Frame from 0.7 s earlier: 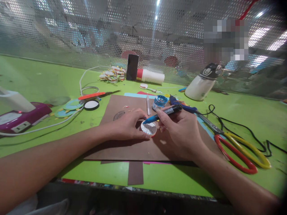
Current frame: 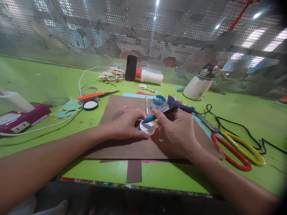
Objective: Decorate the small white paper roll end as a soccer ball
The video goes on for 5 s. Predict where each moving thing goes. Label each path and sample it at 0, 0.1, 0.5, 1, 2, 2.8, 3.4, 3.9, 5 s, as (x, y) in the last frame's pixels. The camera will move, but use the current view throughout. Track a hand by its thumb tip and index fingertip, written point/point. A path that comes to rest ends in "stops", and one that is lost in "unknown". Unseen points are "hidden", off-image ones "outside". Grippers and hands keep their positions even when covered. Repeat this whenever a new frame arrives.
blue and black marker: (160, 114) (160, 114) (171, 112) (166, 114) (163, 113) (162, 114) (161, 114) (161, 115) (170, 112)
right hand: (152, 110)/(157, 119) (153, 109)/(159, 120) (165, 103)/(168, 118) (159, 107)/(161, 117) (157, 108)/(159, 115) (155, 108)/(158, 117) (155, 109)/(158, 117) (154, 109)/(157, 117) (165, 102)/(168, 120)

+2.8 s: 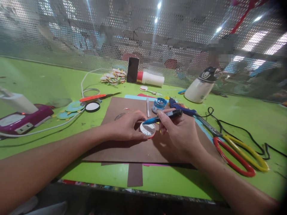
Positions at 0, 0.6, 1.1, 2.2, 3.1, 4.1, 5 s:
blue and black marker: (163, 117) (163, 117) (162, 118) (171, 115) (162, 117) (162, 119) (170, 116)
right hand: (157, 111)/(160, 121) (156, 112)/(159, 120) (156, 112)/(159, 120) (167, 105)/(169, 124) (156, 112)/(160, 124) (156, 114)/(157, 121) (166, 106)/(165, 116)

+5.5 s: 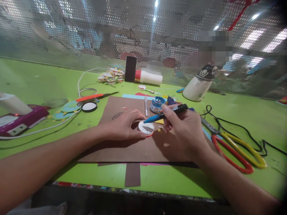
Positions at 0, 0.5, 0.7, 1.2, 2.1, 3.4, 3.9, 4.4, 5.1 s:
blue and black marker: (166, 115) (162, 115) (161, 115) (161, 115) (161, 115) (158, 116) (160, 116) (165, 114) (159, 116)
right hand: (161, 106)/(163, 117) (157, 111)/(160, 121) (156, 111)/(159, 120) (154, 111)/(157, 120) (155, 111)/(159, 120) (152, 114)/(153, 122) (154, 111)/(158, 123) (161, 108)/(164, 123) (153, 112)/(156, 122)

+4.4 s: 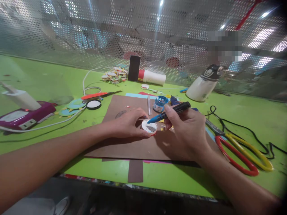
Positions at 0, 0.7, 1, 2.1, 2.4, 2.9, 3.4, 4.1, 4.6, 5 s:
blue and black marker: (169, 113) (163, 115) (162, 115) (163, 116) (163, 116) (162, 116) (175, 109) (178, 106) (165, 113) (164, 113)
right hand: (165, 106)/(167, 121) (156, 111)/(159, 121) (154, 112)/(156, 117) (156, 111)/(161, 123) (156, 111)/(162, 123) (156, 112)/(161, 125) (172, 101)/(171, 109) (173, 101)/(174, 109) (159, 110)/(162, 117) (157, 110)/(160, 117)

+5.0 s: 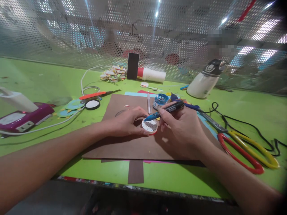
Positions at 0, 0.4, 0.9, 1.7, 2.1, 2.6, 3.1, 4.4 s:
right hand: (157, 109)/(160, 115) (157, 109)/(160, 117) (156, 109)/(161, 119) (157, 110)/(163, 121) (160, 107)/(165, 118) (159, 107)/(165, 118) (163, 105)/(166, 115) (156, 108)/(158, 115)

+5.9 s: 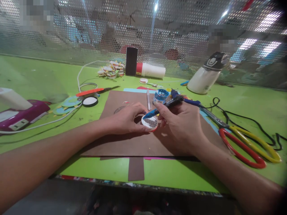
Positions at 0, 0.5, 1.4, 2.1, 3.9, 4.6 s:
blue and black marker: (163, 107) (163, 108) (171, 106) (165, 108) (166, 108) (168, 107)
right hand: (154, 103)/(157, 114) (154, 103)/(159, 116) (162, 100)/(165, 113) (157, 103)/(158, 112) (153, 103)/(161, 113) (157, 100)/(162, 110)

